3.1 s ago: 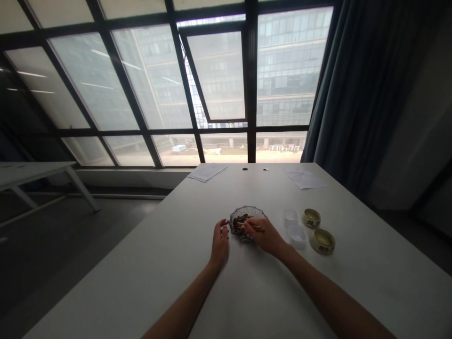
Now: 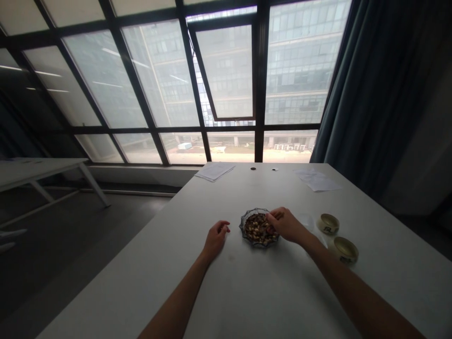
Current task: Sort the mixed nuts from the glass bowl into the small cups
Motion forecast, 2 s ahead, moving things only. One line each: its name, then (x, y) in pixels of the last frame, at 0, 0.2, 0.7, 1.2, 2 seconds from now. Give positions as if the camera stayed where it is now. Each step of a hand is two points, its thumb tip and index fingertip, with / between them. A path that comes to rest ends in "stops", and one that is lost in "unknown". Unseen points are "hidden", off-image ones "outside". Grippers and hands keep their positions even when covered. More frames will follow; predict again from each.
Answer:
pair of wooden chopsticks: (272, 220) (270, 212) (279, 213) (274, 220) (286, 254)
left hand: (230, 224)/(228, 222) (231, 225)/(229, 223) (233, 227)/(231, 224) (233, 227)/(232, 224) (262, 243)/(268, 252)
right hand: (265, 215)/(266, 227) (261, 204)/(263, 215) (271, 205)/(274, 215) (267, 213)/(267, 221) (286, 254)/(278, 255)

